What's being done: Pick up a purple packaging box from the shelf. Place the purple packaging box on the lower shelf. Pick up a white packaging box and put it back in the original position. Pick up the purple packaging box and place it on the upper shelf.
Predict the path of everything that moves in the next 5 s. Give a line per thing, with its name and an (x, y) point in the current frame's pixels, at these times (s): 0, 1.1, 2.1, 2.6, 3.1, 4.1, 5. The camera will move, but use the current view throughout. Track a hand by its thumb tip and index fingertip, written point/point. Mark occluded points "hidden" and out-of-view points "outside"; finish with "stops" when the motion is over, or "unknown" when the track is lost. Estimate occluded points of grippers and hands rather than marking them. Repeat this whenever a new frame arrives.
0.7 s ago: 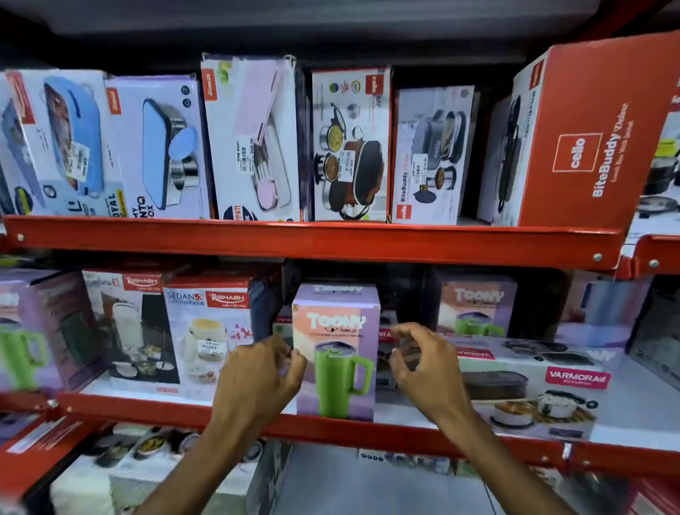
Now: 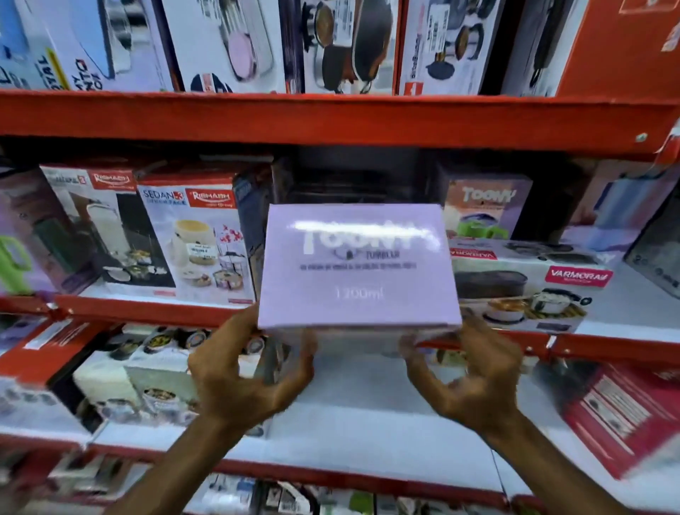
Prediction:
purple Toony tumbler box: (358, 278) (370, 413) (370, 413) (370, 413) (370, 413) (425, 333) (507, 264)
white Varmora lunch box carton: (523, 289) (523, 289) (427, 258) (329, 276) (322, 277) stops
left hand: (303, 338)/(279, 318) (316, 405)/(323, 385) (362, 279)/(342, 247) (280, 287)/(257, 264) (259, 316)/(239, 283) (382, 358)/(364, 319) (480, 267)/(465, 246)
right hand: (407, 340)/(418, 302) (443, 420)/(434, 394) (485, 280)/(500, 252) (376, 294)/(400, 264) (398, 324)/(409, 282) (470, 349)/(470, 310) (534, 267)/(528, 247)

